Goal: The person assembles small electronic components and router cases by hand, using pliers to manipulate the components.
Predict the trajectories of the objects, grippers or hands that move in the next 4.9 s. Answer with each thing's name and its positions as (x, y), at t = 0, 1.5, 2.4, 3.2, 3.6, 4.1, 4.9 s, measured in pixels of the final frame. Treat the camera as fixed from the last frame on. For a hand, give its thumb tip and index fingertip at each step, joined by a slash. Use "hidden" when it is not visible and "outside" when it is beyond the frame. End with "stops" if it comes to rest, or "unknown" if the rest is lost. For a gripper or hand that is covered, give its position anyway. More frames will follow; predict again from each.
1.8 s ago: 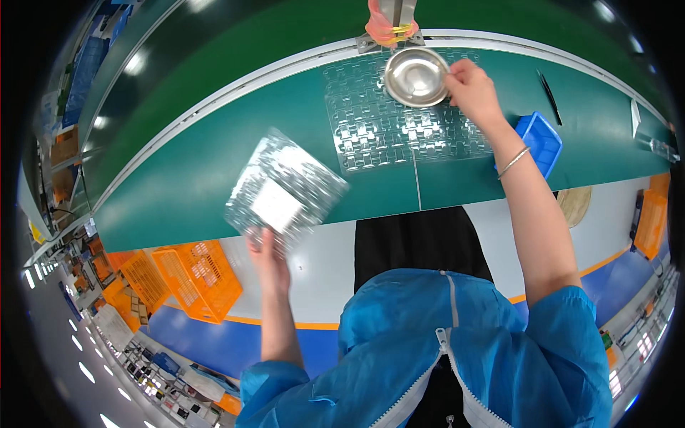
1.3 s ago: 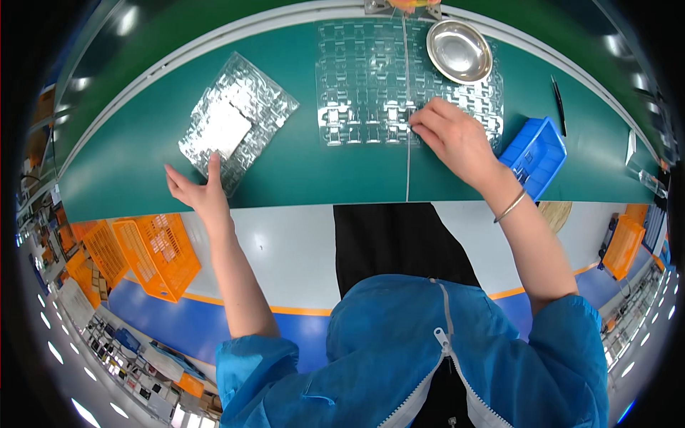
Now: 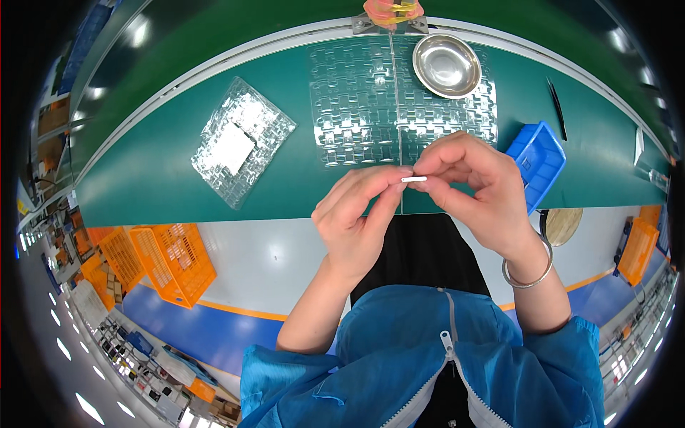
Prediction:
round steel bowl: (446, 66) (446, 66) (446, 66) (446, 66) (446, 66) (446, 66) (478, 54)
small slim silver component: hidden hidden (377, 168) (380, 191) (389, 137) hidden hidden
left hand: (397, 183)/(400, 172) (335, 171)/(324, 152) (368, 172)/(367, 158) (370, 191)/(369, 182) (336, 178)/(328, 159) (329, 156)/(313, 133) (325, 165)/(310, 142)
right hand: (429, 180)/(423, 164) (415, 150)/(412, 144) (389, 171)/(389, 160) (392, 196)/(395, 184) (403, 150)/(401, 144) (403, 155)/(397, 144) (494, 62)/(498, 64)

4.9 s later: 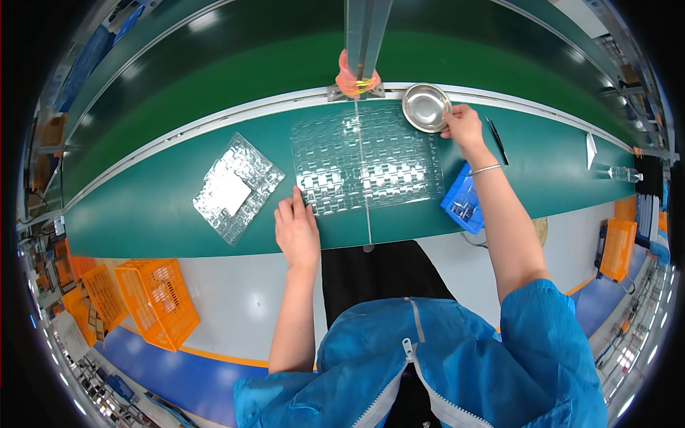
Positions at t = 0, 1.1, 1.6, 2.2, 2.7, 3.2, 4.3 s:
clear plastic tray with white label: (238, 188) (238, 188) (242, 193) (261, 190) (259, 187) (311, 190) (603, 274)
round steel bowl: (426, 108) (448, 109) (448, 109) (448, 109) (448, 109) (448, 109) hidden
small blue parts bin: (466, 199) (466, 199) (466, 199) (466, 199) (466, 199) (466, 199) (567, 321)
clear plastic compartment tray: (329, 166) (312, 201) (242, 196) (264, 192) (268, 186) (326, 187) (601, 274)
clear plastic compartment tray: (401, 158) (326, 193) (248, 193) (267, 190) (273, 185) (330, 188) (605, 280)
left hand: (308, 209)/(296, 190) (274, 251)/(264, 239) (219, 235)/(219, 231) (233, 221)/(241, 218) (230, 223)/(233, 215) (264, 212)/(270, 193) (600, 281)/(594, 261)
right hand: (441, 112)/(445, 113) (391, 169)/(389, 161) (294, 160)/(305, 151) (314, 166)/(315, 166) (315, 178)/(316, 174) (423, 186)/(418, 184) (558, 330)/(555, 328)

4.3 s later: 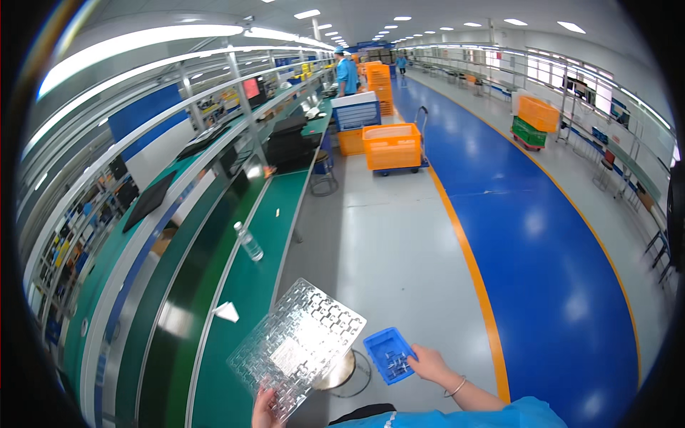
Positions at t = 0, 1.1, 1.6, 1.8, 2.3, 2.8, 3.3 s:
clear plastic tray with white label: (292, 351) (372, 138) (399, 105) (419, 99) (435, 89) (435, 85) (414, 84)
small blue parts bin: (391, 355) (428, 130) (451, 126) (467, 126) (470, 107) (472, 102) (438, 85)
clear plastic compartment tray: (300, 345) (373, 143) (405, 109) (426, 102) (439, 92) (438, 87) (415, 87)
clear plastic compartment tray: (302, 342) (375, 142) (406, 109) (427, 101) (440, 92) (438, 86) (415, 87)
left hand: (271, 390)/(270, 380) (366, 151)/(363, 153) (392, 113)/(392, 116) (413, 107)/(413, 110) (430, 95)/(430, 98) (432, 90)/(431, 92) (415, 88)/(412, 90)
right hand: (409, 358)/(412, 355) (439, 136)/(439, 139) (459, 129)/(459, 131) (475, 129)/(476, 131) (476, 109)/(478, 111) (478, 103)/(479, 104) (443, 87)/(443, 87)

